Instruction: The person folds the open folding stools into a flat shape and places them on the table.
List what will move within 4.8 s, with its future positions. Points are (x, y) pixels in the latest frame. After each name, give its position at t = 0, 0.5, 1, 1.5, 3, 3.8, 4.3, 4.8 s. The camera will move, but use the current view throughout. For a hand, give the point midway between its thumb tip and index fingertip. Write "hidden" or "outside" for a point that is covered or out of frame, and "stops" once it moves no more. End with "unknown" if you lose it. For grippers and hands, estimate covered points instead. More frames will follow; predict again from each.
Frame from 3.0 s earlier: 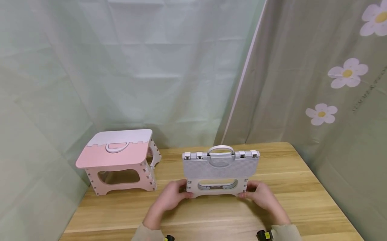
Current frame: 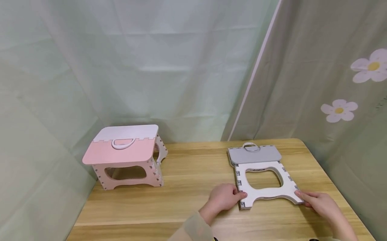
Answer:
left hand: (234, 198) (235, 199) (234, 199) (230, 196) (93, 179) (98, 174) stops

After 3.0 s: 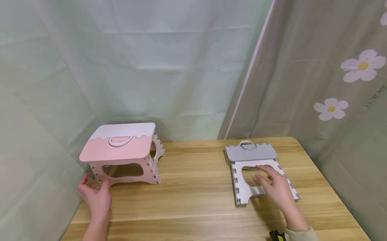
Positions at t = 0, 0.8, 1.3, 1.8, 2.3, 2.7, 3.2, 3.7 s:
pink and white folding stool: (123, 154) (122, 154) (122, 153) (123, 153) (129, 156) (138, 157) (147, 157) (158, 158)
left hand: (90, 176) (95, 172) (95, 171) (96, 173) (102, 174) (111, 175) (120, 175) (132, 175)
right hand: (250, 171) (256, 169) (254, 171) (254, 171) (251, 173) (249, 172) (242, 174) (234, 175)

